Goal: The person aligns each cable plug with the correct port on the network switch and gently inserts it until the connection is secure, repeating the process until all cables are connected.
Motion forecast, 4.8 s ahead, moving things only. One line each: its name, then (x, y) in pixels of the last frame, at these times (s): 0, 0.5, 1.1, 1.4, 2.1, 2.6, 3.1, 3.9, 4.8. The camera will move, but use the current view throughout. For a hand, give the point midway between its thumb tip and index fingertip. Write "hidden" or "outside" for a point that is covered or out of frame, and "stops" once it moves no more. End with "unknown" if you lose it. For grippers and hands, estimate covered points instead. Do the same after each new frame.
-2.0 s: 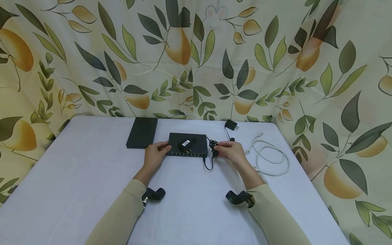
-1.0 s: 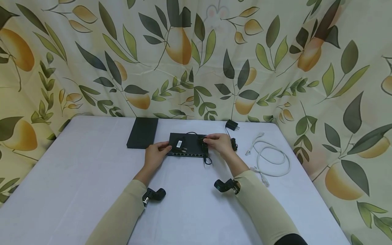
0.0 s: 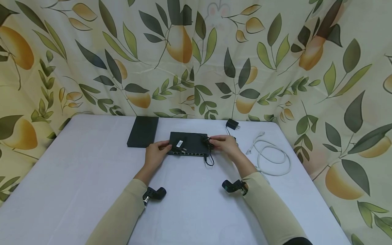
white ethernet cable: (274, 162) (274, 162) (274, 162) (274, 162) (274, 162) (274, 161) (274, 163) (274, 175) (267, 186)
right hand: (217, 139) (222, 140) (245, 137) (257, 142) (268, 161) (268, 169) (267, 169) (260, 174) (249, 176)

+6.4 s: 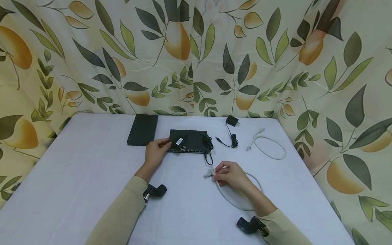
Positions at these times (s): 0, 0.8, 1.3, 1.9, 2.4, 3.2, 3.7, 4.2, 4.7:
white ethernet cable: (238, 191) (227, 187) (222, 186) (216, 187) (214, 185) (216, 180) (212, 180) stops
right hand: (221, 174) (209, 170) (206, 168) (200, 164) (202, 161) (201, 159) (200, 157) stops

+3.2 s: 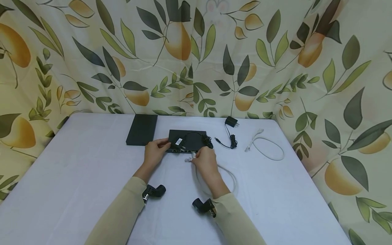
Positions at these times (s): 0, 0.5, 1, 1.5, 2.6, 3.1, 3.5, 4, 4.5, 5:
right hand: (201, 159) (199, 158) (200, 158) (200, 156) (200, 156) (221, 137) (221, 139) (218, 140) (216, 140) (214, 141)

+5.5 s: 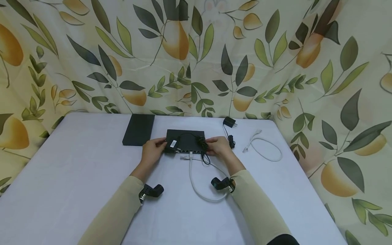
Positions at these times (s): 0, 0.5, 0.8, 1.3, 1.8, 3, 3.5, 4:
black network switch: (186, 142) (187, 134) (186, 130) (181, 125) (179, 125) (178, 124) (179, 124) (173, 124)
black power adapter with white label and cord: (173, 144) (175, 137) (174, 132) (169, 126) (168, 126) (167, 125) (168, 125) (161, 125)
white ethernet cable: (209, 180) (209, 169) (206, 163) (199, 155) (198, 154) (199, 155) (198, 155) (193, 155)
plain dark gray network switch: (139, 129) (139, 129) (139, 129) (139, 129) (137, 130) (139, 151) (144, 175) (146, 178)
left hand: (173, 140) (175, 133) (175, 128) (169, 123) (159, 116) (137, 148) (140, 171) (142, 174)
right hand: (213, 142) (213, 136) (212, 132) (207, 127) (206, 126) (205, 127) (205, 126) (199, 126)

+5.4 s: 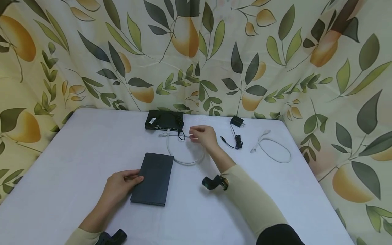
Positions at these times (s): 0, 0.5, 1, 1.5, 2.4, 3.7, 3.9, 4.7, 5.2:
plain dark gray network switch: (153, 179) (152, 179) (155, 181) (171, 189) (212, 189) (211, 168) (208, 168) (208, 167) (212, 170)
left hand: (149, 174) (149, 174) (150, 176) (166, 182) (207, 183) (206, 165) (204, 165) (204, 165) (207, 168)
right hand: (196, 131) (177, 172) (179, 176) (195, 186) (234, 185) (230, 163) (228, 163) (215, 146) (217, 147)

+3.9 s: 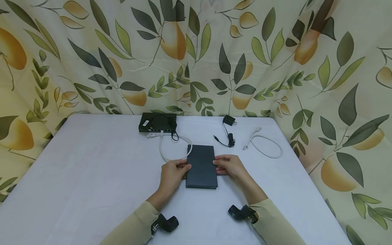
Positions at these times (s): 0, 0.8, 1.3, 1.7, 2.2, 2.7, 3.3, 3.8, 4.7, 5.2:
plain dark gray network switch: (202, 166) (201, 166) (205, 168) (205, 168) (206, 168) (214, 165) (215, 165) stops
left hand: (197, 163) (197, 164) (200, 167) (201, 167) (202, 167) (211, 171) (209, 169) (202, 161) (202, 167) (203, 166)
right hand: (221, 161) (207, 145) (209, 146) (226, 154) (225, 165) (230, 156) (240, 172) (245, 169) (243, 155) (243, 166)

